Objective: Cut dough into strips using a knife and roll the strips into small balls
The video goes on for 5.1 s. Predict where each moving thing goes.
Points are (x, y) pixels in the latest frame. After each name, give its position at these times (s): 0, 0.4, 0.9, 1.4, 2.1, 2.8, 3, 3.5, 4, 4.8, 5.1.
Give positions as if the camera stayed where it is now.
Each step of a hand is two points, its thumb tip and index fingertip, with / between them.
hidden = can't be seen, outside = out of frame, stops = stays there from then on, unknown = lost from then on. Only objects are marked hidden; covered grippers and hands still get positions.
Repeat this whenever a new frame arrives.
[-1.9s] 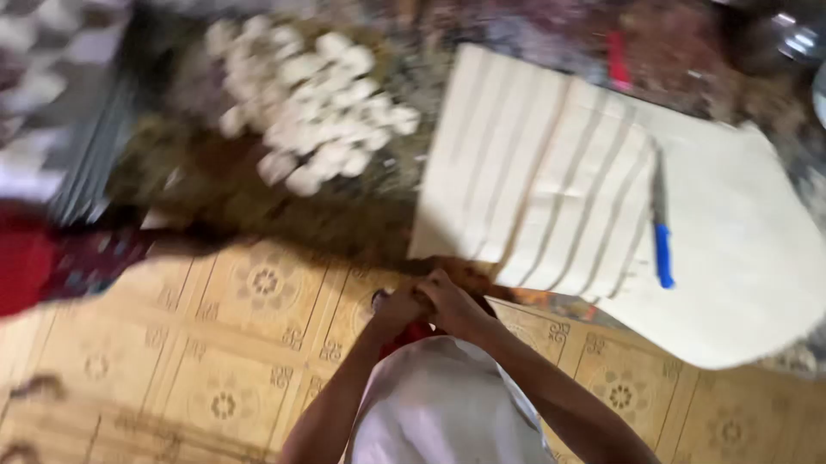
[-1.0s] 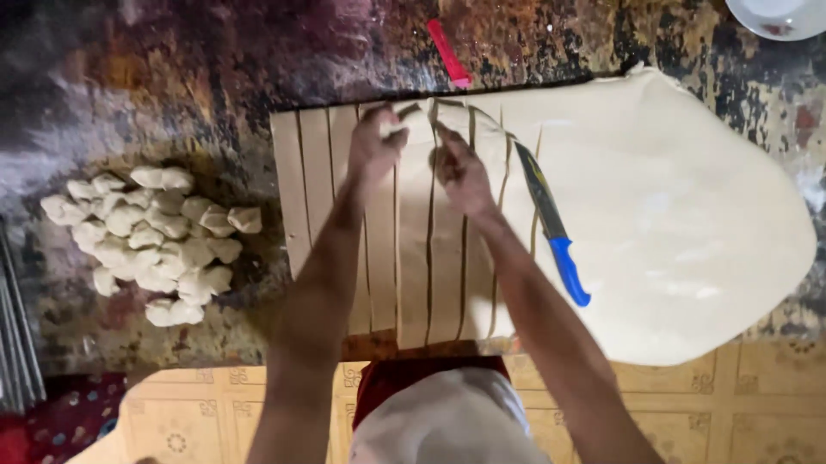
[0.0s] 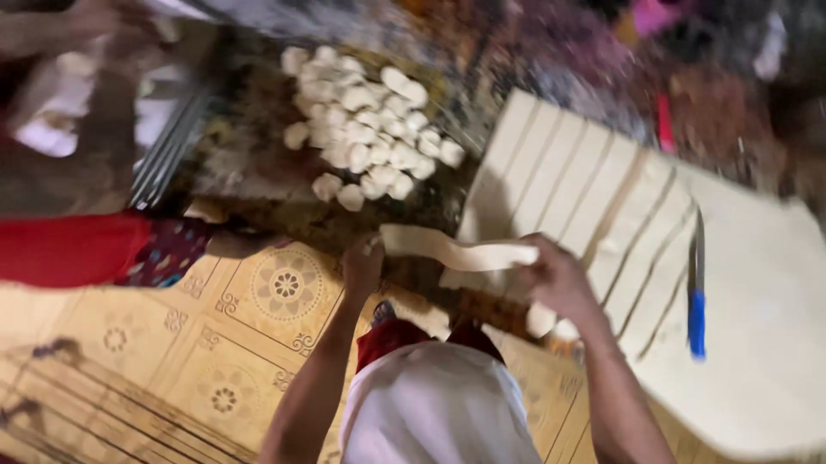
long dough strip: (471, 255) (527, 217) (488, 227) (513, 219) (499, 230) (518, 219) (518, 227) (492, 244) (513, 224) (525, 228) (531, 230)
left hand: (382, 239)/(379, 231) (403, 262)/(398, 254) (369, 232)/(371, 244) (408, 270)/(395, 255) (397, 238)/(398, 252) (417, 256)/(419, 261) (418, 236)/(412, 253) (368, 189)/(342, 184) (431, 240)/(428, 234) (418, 223)/(420, 220) (447, 243)/(442, 250)
right hand: (521, 279)/(515, 245) (400, 291)/(386, 264) (380, 287)/(392, 279) (417, 295)/(414, 266) (411, 263)/(418, 261) (439, 285)/(431, 238) (422, 274)/(425, 251) (393, 292)/(403, 277) (448, 270)/(418, 223) (426, 229)/(405, 237) (461, 262)/(436, 229)

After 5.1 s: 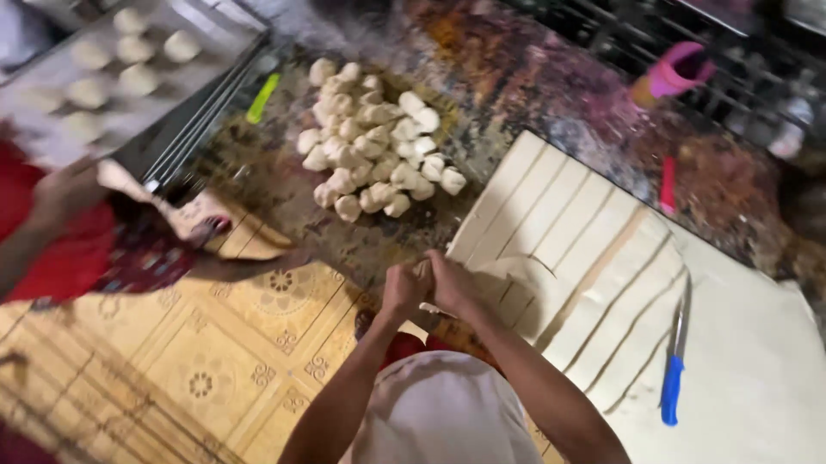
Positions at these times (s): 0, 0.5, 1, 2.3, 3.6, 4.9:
long dough strip: (506, 272) (496, 282) (489, 282) (447, 287) (451, 283) (440, 288)
left hand: (428, 270)/(424, 275) (409, 213)/(380, 188) (442, 274)/(442, 258) (435, 273)/(435, 259) (457, 273)/(457, 260) (444, 278)/(440, 269)
right hand: (436, 291)/(418, 255) (421, 274)/(413, 262) (450, 285)/(446, 275) (444, 289)/(441, 269) (461, 286)/(456, 260) (465, 290)/(449, 274)

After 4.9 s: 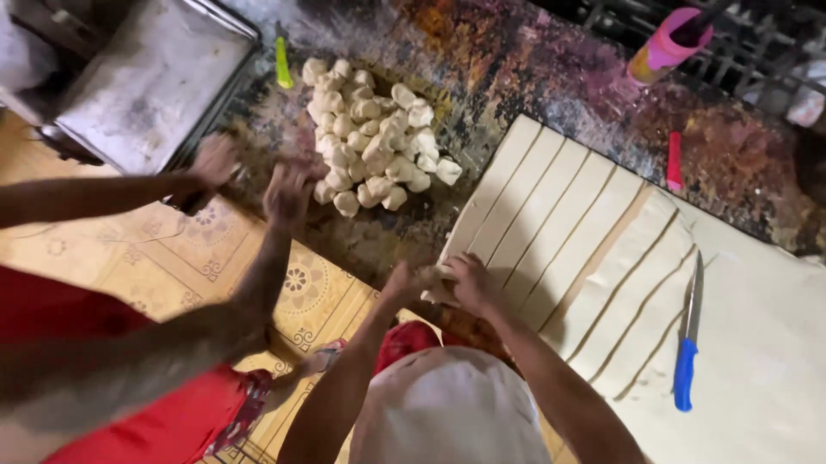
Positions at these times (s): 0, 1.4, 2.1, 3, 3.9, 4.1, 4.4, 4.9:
long dough strip: (618, 271) (618, 271) (669, 275) (508, 282) (531, 283) (521, 283) (537, 279) (534, 279)
small dough ball: hidden hidden hidden hidden hidden hidden (423, 279) (399, 204)
left hand: (439, 270)/(436, 261) (486, 347)/(491, 328) (679, 216)/(694, 183) (425, 272)/(428, 237) (425, 301)/(423, 284) (426, 290)/(427, 288) (429, 275)/(426, 280) (431, 234)/(393, 202)
right hand: (460, 280)/(444, 265) (478, 322)/(488, 304) (685, 263)/(726, 232) (539, 330)/(578, 313) (421, 325)/(427, 304) (437, 325)/(434, 292) (418, 302)/(430, 298) (435, 277)/(441, 269)

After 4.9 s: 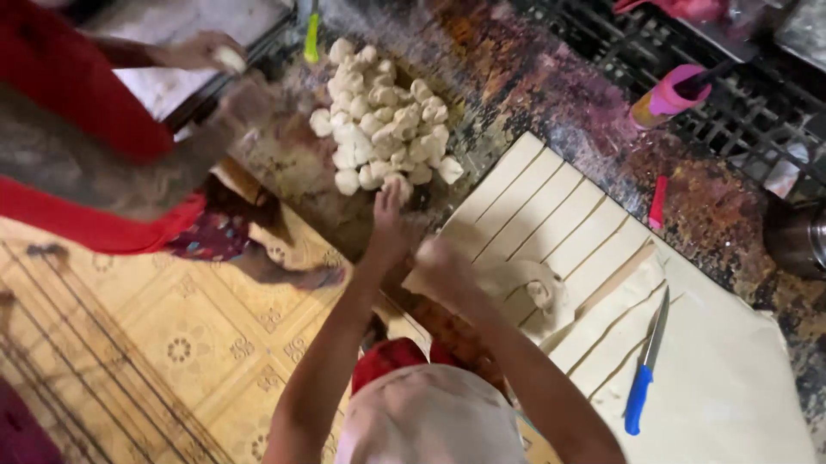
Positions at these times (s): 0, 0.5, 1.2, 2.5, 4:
long dough strip: (514, 273) (510, 277) (511, 278) (529, 290) (455, 284)
small dough ball: (398, 188) (412, 207) (412, 207) (412, 207) hidden
left hand: (423, 219)/(394, 180) (434, 293)/(431, 273) (436, 275)/(430, 281) (446, 263)/(442, 268) (444, 253)/(439, 266)
right hand: (420, 262)/(426, 256) (595, 118)/(594, 88) (424, 281)/(426, 292) (450, 293)/(447, 288) (459, 278)/(464, 273)

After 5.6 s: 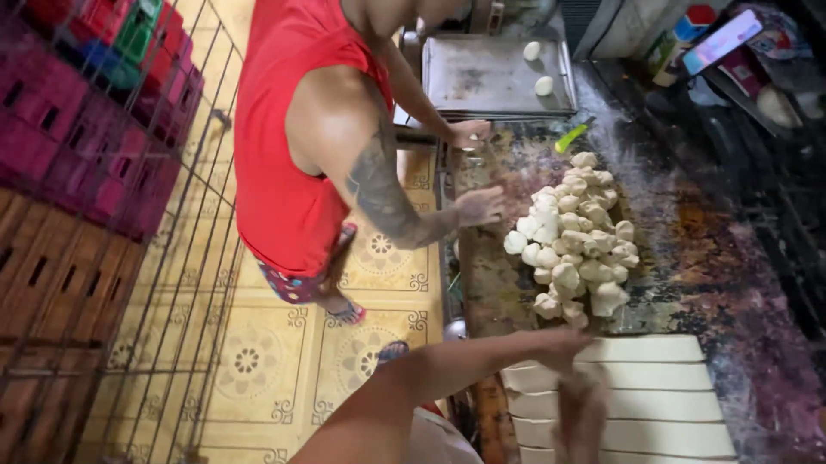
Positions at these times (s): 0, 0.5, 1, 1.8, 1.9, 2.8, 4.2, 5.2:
long dough strip: (577, 393) (561, 426) (565, 403) (544, 401) (548, 398) (534, 370) hidden hidden
left hand: (575, 373)/(597, 349) (562, 411)/(568, 407) (577, 358)/(561, 365) (543, 392)/(546, 376) (551, 389)/(549, 380) (590, 340)/(586, 302) (532, 398)/(532, 376) outside
right hand: (587, 380)/(586, 364) (549, 431)/(577, 414) (549, 391)/(546, 395) (542, 411)/(560, 385) (546, 412)/(573, 381) (526, 385)/(537, 369) (526, 437)/(535, 414) outside

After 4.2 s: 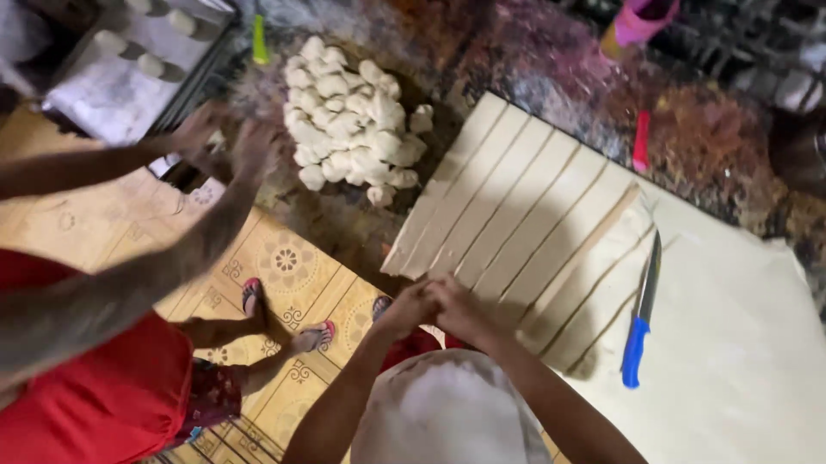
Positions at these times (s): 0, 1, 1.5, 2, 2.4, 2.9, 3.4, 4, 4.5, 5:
blue-handled knife: (641, 312) (653, 323) (719, 357) stops
long dough strip: (596, 273) (596, 273) (590, 280) (473, 269) (456, 284) (503, 256) (490, 259) (503, 256) (497, 260) (517, 265)
small dough ball: hidden hidden hidden hidden hidden (367, 314) (299, 234) (300, 208) stops
small dough ball: hidden hidden hidden hidden hidden hidden hidden hidden (387, 263) (330, 203)
left hand: (418, 280)/(408, 263) (624, 214)/(628, 197) (613, 224)/(604, 217) (389, 282)/(380, 267) (373, 283)/(375, 276) (386, 292)/(384, 293) (373, 277)/(338, 241) (410, 287)/(408, 279) (390, 258)/(388, 265) (373, 244)/(367, 219)
right hand: (434, 313)/(426, 290) (676, 369)/(696, 363) (654, 322)/(680, 289) (506, 326)/(526, 318) (496, 318)/(500, 281) (390, 320)/(390, 303) (383, 290)/(380, 260) (417, 313)/(410, 284) (400, 304)/(409, 296) (421, 264)/(415, 244)

